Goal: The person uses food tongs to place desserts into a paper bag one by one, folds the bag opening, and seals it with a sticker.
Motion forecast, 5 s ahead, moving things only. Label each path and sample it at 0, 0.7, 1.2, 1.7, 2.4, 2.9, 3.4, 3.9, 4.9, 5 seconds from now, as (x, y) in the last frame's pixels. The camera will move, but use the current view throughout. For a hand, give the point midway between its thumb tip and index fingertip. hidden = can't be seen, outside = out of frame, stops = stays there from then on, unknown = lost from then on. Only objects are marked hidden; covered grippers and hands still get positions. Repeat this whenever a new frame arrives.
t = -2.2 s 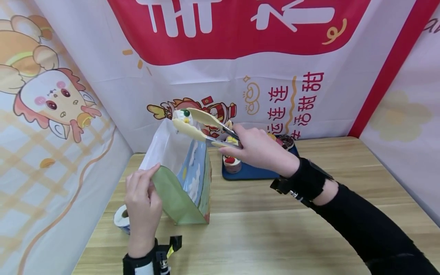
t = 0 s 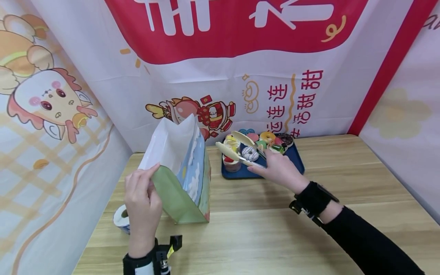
cream-tipped food tongs: (246, 153) (248, 161) (248, 163) (246, 168) (246, 169) (248, 169) (247, 161) (246, 148) (230, 124) (229, 124)
cupcake with strawberry and mango topping: (231, 162) (231, 162) (231, 162) (231, 162) (231, 162) (232, 159) (229, 151) (225, 134) (209, 106) (208, 105)
right hand: (252, 159) (254, 166) (255, 171) (253, 174) (252, 180) (254, 179) (254, 168) (253, 157) (242, 138) (240, 137)

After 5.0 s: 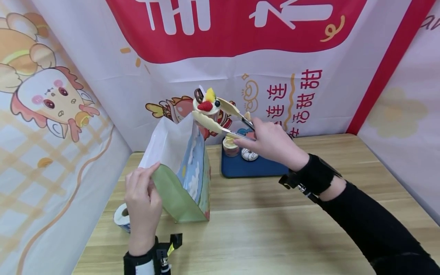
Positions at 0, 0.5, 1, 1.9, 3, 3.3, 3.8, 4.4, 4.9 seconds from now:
cream-tipped food tongs: (229, 124) (219, 120) (201, 129) (197, 142) (217, 130) (237, 131) (264, 138) (284, 146) (290, 151)
cupcake with strawberry and mango topping: (207, 105) (196, 101) (174, 113) (174, 136) (176, 169) stops
left hand: (150, 172) (150, 172) (150, 172) (148, 182) (150, 183) stops
right hand: (240, 136) (230, 127) (216, 142) (210, 148) (228, 141) (247, 140) (271, 148) (288, 155) (295, 159)

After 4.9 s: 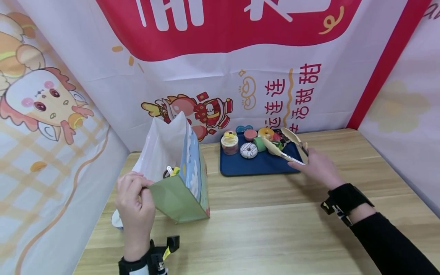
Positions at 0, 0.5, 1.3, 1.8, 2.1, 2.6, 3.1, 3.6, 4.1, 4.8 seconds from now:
cream-tipped food tongs: (289, 149) (288, 153) (288, 155) (290, 151) (288, 147) (276, 141) (264, 137) (249, 131) (232, 126) (207, 130)
colorful fruit tart: (275, 143) (275, 143) (272, 144) (273, 139) (271, 133) (256, 125) (241, 121) (225, 113) (206, 109) (177, 116)
right hand: (295, 157) (294, 162) (293, 165) (296, 163) (294, 156) (282, 148) (271, 144) (257, 136) (242, 136) (219, 140)

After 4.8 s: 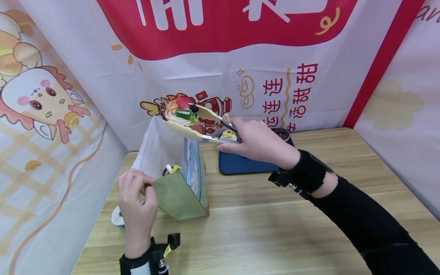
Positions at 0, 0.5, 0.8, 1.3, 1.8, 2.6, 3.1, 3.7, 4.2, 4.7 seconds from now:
cream-tipped food tongs: (208, 128) (198, 134) (193, 137) (194, 141) (208, 132) (236, 129) (248, 135) (257, 148) (258, 153) (257, 156)
colorful fruit tart: (181, 112) (168, 120) (163, 124) (174, 143) hidden hidden hidden hidden hidden hidden
right hand: (220, 138) (211, 143) (208, 145) (208, 148) (220, 140) (247, 136) (257, 143) (262, 153) (263, 159) (261, 166)

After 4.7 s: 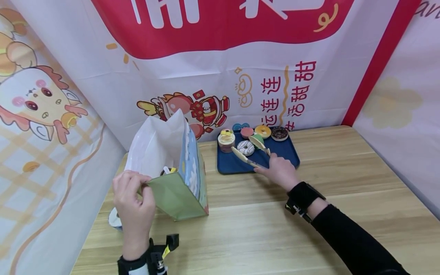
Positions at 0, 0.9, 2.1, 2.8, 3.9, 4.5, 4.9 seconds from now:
cream-tipped food tongs: (256, 155) (255, 159) (258, 149) (247, 132) (205, 128) (195, 134) (194, 137)
white striped donut: (245, 148) (245, 148) (245, 136) (228, 117) (175, 114) (165, 124) (175, 143)
right hand: (260, 165) (257, 169) (261, 158) (255, 143) (217, 138) (210, 143) (209, 144)

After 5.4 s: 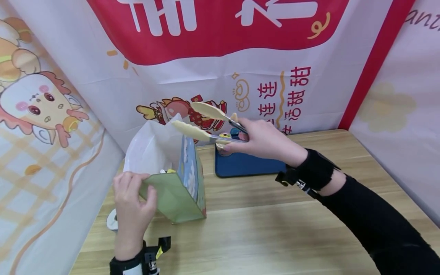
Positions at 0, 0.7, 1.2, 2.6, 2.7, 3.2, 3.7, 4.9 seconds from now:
cream-tipped food tongs: (217, 128) (249, 135) (261, 141) (268, 153) (268, 154) (269, 154) (270, 152) (256, 134)
green macaron: (254, 143) (254, 143) (254, 143) (254, 143) (254, 143) (255, 143) (256, 142) (237, 121)
right hand: (226, 138) (256, 143) (267, 147) (273, 158) (273, 159) (272, 159) (274, 158) (260, 142)

